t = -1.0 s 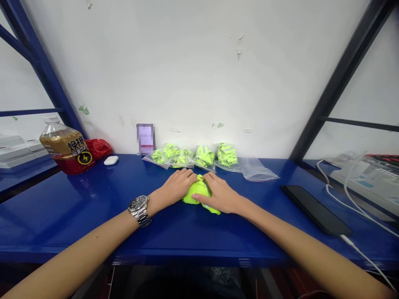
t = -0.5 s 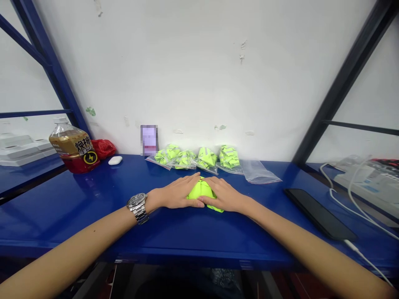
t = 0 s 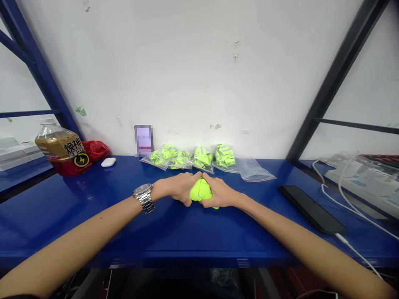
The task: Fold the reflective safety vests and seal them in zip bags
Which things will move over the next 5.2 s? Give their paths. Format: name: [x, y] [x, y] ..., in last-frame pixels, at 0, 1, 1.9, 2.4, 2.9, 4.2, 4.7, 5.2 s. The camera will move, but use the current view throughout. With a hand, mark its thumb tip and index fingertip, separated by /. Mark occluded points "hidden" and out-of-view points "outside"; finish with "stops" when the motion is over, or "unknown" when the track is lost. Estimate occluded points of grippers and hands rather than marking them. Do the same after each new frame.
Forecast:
neon yellow reflective vest: [201, 191] [209, 172] [212, 178] [200, 177] [195, 161] [210, 173] [250, 147] [260, 142]
left hand: [189, 205]/[199, 184] [211, 190]/[207, 166] [221, 190]/[215, 168] [215, 179]/[204, 167] [196, 174]/[190, 156] [213, 195]/[208, 159] [226, 180]/[225, 179] [244, 167]/[245, 168]
right hand: [201, 204]/[199, 184] [214, 187]/[211, 160] [221, 175]/[222, 151] [211, 167]/[209, 151] [204, 165]/[211, 151] [204, 179]/[205, 164] [246, 148]/[252, 142] [258, 143]/[265, 138]

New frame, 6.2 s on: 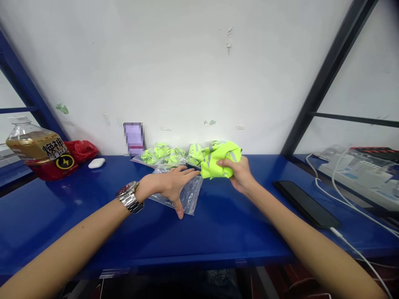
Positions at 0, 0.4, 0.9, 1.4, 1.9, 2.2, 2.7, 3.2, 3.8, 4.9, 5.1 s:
neon yellow reflective vest: [222, 160] [222, 159] [213, 166] [209, 169] [205, 173] [204, 172] [203, 171] [202, 169] [199, 176] stops
clear zip bag: [183, 191] [175, 173] [166, 173] [160, 173] [158, 173] [161, 171] [165, 164] [170, 161] [173, 163] stops
left hand: [182, 216]/[202, 174] [194, 192]/[191, 155] [198, 190]/[190, 152] [196, 184]/[191, 158] [198, 186]/[194, 157] [198, 189]/[192, 154] [186, 171]/[184, 175] [191, 171]/[187, 178] [188, 172]/[187, 172] [194, 173]/[192, 179] [195, 174]/[190, 178]
right hand: [218, 162]/[220, 153] [219, 160]/[221, 150] [211, 169]/[212, 157] [205, 174]/[207, 161] [200, 178]/[201, 163] [199, 176]/[204, 160] [197, 181]/[204, 163] [198, 179]/[202, 163] [199, 184]/[196, 170] [197, 183]/[193, 173] [197, 185]/[192, 174]

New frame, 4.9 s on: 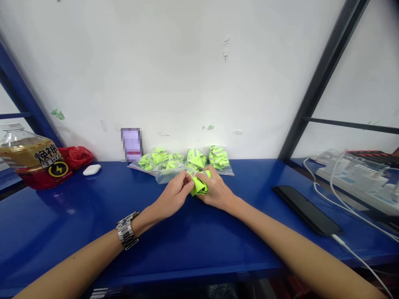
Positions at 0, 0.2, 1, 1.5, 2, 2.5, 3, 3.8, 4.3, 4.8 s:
neon yellow reflective vest: [199, 183] [198, 183] [197, 187] [199, 186] [196, 186] [200, 191] [198, 193] [196, 194] [194, 188] [185, 189]
clear zip bag: [172, 174] [171, 174] [171, 175] [172, 172] [173, 173] [174, 178] [171, 183] [173, 190] [178, 181] [178, 191]
left hand: [193, 180]/[192, 186] [195, 181]/[190, 186] [192, 179]/[187, 185] [193, 183]/[190, 191] [194, 185]/[193, 193] [190, 205]/[199, 171] [191, 205]/[196, 178] [199, 206]/[203, 180] [196, 198]/[194, 170] [201, 203]/[207, 186]
right hand: [197, 190]/[193, 179] [196, 192]/[192, 180] [193, 185]/[193, 187] [192, 189]/[192, 187] [192, 188]/[193, 189] [198, 178]/[202, 185] [197, 203]/[194, 191] [188, 204]/[188, 198] [198, 199]/[191, 178] [200, 197]/[200, 199]

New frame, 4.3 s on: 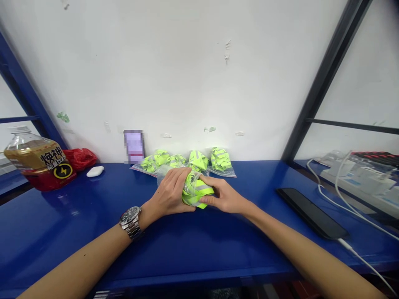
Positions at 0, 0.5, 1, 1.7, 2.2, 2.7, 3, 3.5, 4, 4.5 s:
neon yellow reflective vest: [196, 190] [186, 191] [190, 191] [196, 197] [190, 190] [193, 192] [192, 197] [197, 192] [194, 182] [206, 189]
clear zip bag: [180, 183] [179, 193] [184, 188] [197, 198] [191, 190] [196, 192] [197, 198] [199, 190] [196, 178] [212, 190]
left hand: [198, 200]/[195, 172] [203, 205]/[208, 188] [192, 202]/[193, 170] [209, 211]/[209, 186] [201, 201]/[199, 175] [205, 205]/[202, 178] [210, 213]/[209, 187] [207, 202]/[201, 174] [187, 169]/[194, 150] [219, 210]/[218, 193]
right hand: [200, 201]/[192, 180] [202, 199]/[201, 202] [203, 185]/[199, 181] unknown

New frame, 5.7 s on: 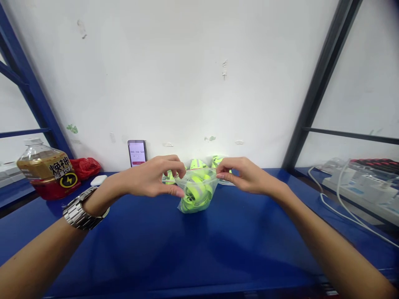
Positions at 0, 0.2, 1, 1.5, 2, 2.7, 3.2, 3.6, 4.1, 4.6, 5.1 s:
neon yellow reflective vest: [198, 192] [197, 191] [201, 197] [199, 197] [201, 198] [201, 197] [200, 201] [197, 204] [200, 201] [202, 202] [244, 158]
clear zip bag: [198, 189] [197, 189] [201, 193] [199, 193] [201, 195] [202, 195] [200, 200] [197, 203] [201, 199] [202, 201] [244, 158]
left hand: [184, 188]/[181, 182] [179, 172]/[176, 175] [177, 172]/[183, 165] [184, 175]/[182, 178] [190, 177]/[189, 180] [191, 178]/[188, 181] [197, 181]/[193, 185] [194, 183]/[192, 189] [181, 179]/[178, 186] [193, 179]/[188, 185] [155, 175]/[159, 173]
right hand: [219, 177]/[219, 181] [219, 177]/[219, 179] [223, 171]/[222, 174] [219, 175]/[218, 177] [218, 177]/[218, 178] [216, 176]/[214, 179] [207, 178]/[209, 184] [208, 181]/[205, 186] [219, 183]/[220, 186] [207, 197]/[207, 174] [251, 167]/[247, 157]

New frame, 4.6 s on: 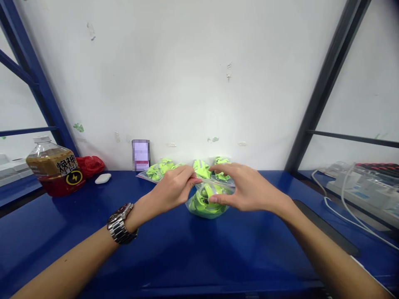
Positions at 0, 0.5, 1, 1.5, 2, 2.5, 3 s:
neon yellow reflective vest: [208, 202] [247, 160] [243, 171] [248, 173] stops
clear zip bag: [208, 200] [247, 160] [244, 172] [251, 174] stops
neon yellow reflective vest: [159, 169] [159, 169] [161, 169] [162, 166] [190, 186] [190, 189] [190, 190]
clear zip bag: [156, 172] [156, 172] [160, 171] [164, 169] [194, 190] stops
left hand: [197, 179]/[192, 185] [159, 175]/[162, 173] [148, 182]/[156, 183] [155, 159]/[153, 162] [196, 207]/[198, 208] [196, 210]/[194, 216] [192, 209]/[190, 215]
right hand: [211, 197]/[211, 174] [254, 168]/[250, 158] [246, 183]/[244, 170] [220, 176]/[219, 176] [198, 198]/[202, 211] [202, 201]/[201, 210] [203, 207]/[207, 213]

